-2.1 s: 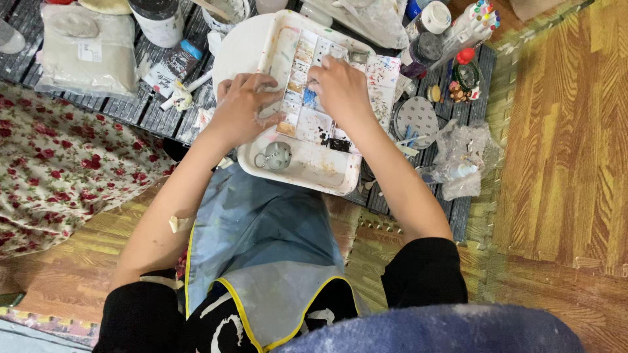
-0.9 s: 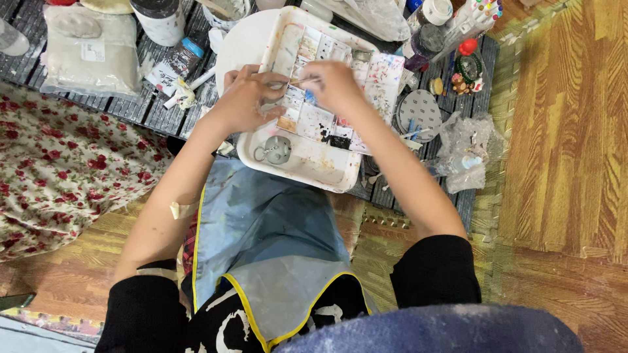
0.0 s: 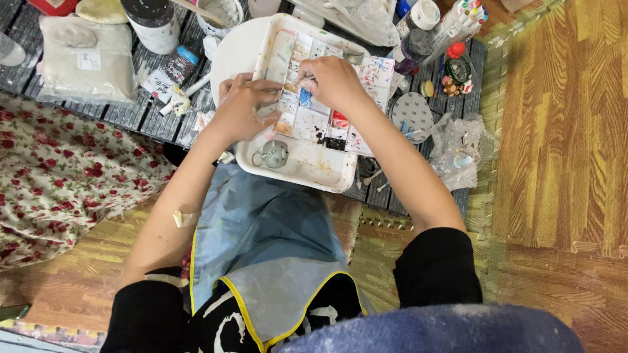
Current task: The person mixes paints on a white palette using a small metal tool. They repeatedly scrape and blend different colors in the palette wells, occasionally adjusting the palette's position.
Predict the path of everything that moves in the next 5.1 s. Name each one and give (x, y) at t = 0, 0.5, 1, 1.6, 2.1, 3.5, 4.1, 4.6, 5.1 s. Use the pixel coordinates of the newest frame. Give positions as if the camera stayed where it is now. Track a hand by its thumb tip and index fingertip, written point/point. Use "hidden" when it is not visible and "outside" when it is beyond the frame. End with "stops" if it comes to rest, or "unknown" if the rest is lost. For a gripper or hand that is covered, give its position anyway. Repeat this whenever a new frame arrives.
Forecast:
small metal tool: (307, 77) (304, 81) (307, 84) (304, 82) (312, 82) (309, 88) (298, 82) (294, 80) (301, 79)

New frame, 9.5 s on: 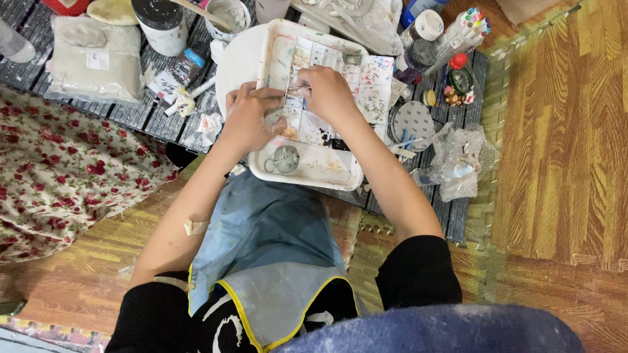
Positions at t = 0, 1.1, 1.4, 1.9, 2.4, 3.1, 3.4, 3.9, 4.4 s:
small metal tool: (301, 88) (307, 89) (307, 89) (308, 87) (309, 85) (306, 87) (315, 84) (307, 83) (308, 85)

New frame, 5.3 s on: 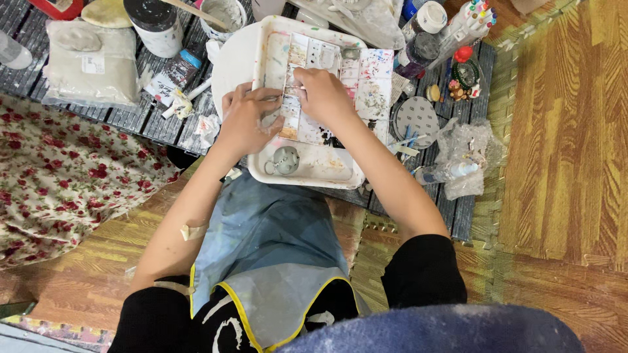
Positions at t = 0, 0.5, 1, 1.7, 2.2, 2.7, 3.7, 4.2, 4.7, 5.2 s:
small metal tool: (297, 87) (304, 90) (315, 84) (291, 86) (295, 92) (316, 102) (326, 109) (302, 88) (296, 87) (295, 88)
left hand: (280, 125)/(279, 110) (279, 125)/(278, 111) (281, 126)/(281, 109) (281, 119)/(278, 105) (281, 120)/(279, 104) (280, 116)/(273, 86) (244, 163)/(220, 162) (273, 137)/(269, 122) (281, 140)/(277, 110) (274, 131)/(273, 107)
right hand: (300, 90)/(301, 85) (297, 94)/(300, 87) (303, 87)/(309, 82) (295, 92)/(299, 84) (298, 92)/(302, 87) (308, 106)/(314, 101) (313, 113)/(318, 109) (299, 94)/(301, 87) (291, 87)/(296, 87) (290, 94)/(296, 89)

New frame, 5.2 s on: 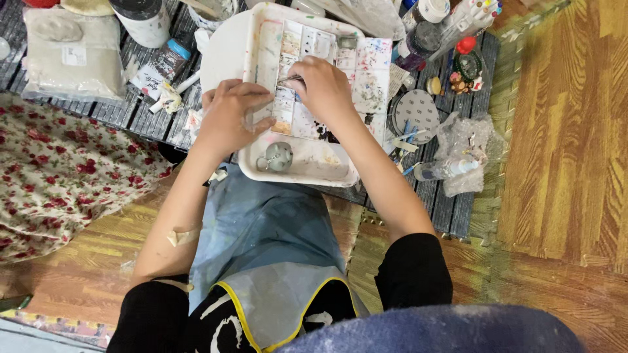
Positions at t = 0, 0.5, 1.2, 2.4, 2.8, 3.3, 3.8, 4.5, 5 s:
small metal tool: (293, 78) (299, 80) hidden (313, 82) (304, 78) (300, 79) (336, 122) (336, 158) (336, 158)
left hand: (272, 125)/(271, 100) (272, 125)/(270, 102) (272, 126)/(272, 101) (240, 152)/(230, 148) (272, 124)/(271, 102) (272, 128)/(271, 108) (270, 105)/(272, 94) (280, 78)/(275, 79) (272, 73)/(267, 69)
right hand: (288, 85)/(294, 79) (295, 80)/(300, 80) (299, 82)/(293, 74) (310, 89)/(310, 83) (301, 82)/(302, 78) (305, 81)/(306, 78) (330, 120)/(328, 113) (331, 154)/(331, 144) (329, 155)/(330, 145)

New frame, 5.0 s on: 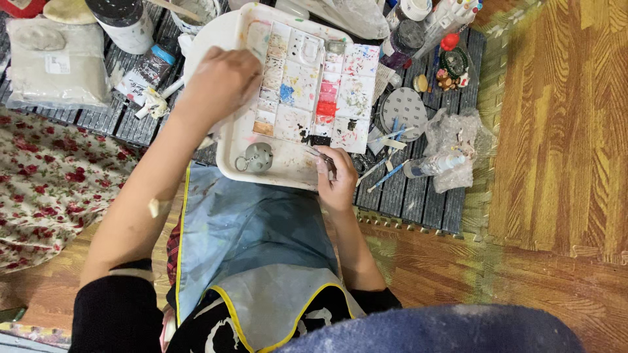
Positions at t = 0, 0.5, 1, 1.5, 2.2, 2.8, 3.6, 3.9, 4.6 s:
small metal tool: (326, 160) (334, 150) (298, 95) (287, 90) (288, 86) (272, 88) (280, 92) (273, 91) (281, 80)
white folding paint palette: (316, 86) (316, 86) (312, 73) (310, 69) (305, 64) (306, 68) stops
left hand: (258, 78)/(252, 74) (177, 148)/(173, 148) (259, 140)/(262, 123) (264, 150)/(275, 125) (259, 147)/(271, 129) (248, 143)/(265, 129) stops
right hand: (319, 157)/(319, 148) (328, 152)/(332, 143) (296, 100)/(298, 91) (286, 93)/(285, 87) (284, 92)/(282, 84) (271, 90)/(280, 84) (276, 96)/(284, 91) (269, 92)/(281, 87) (275, 82)/(282, 77)

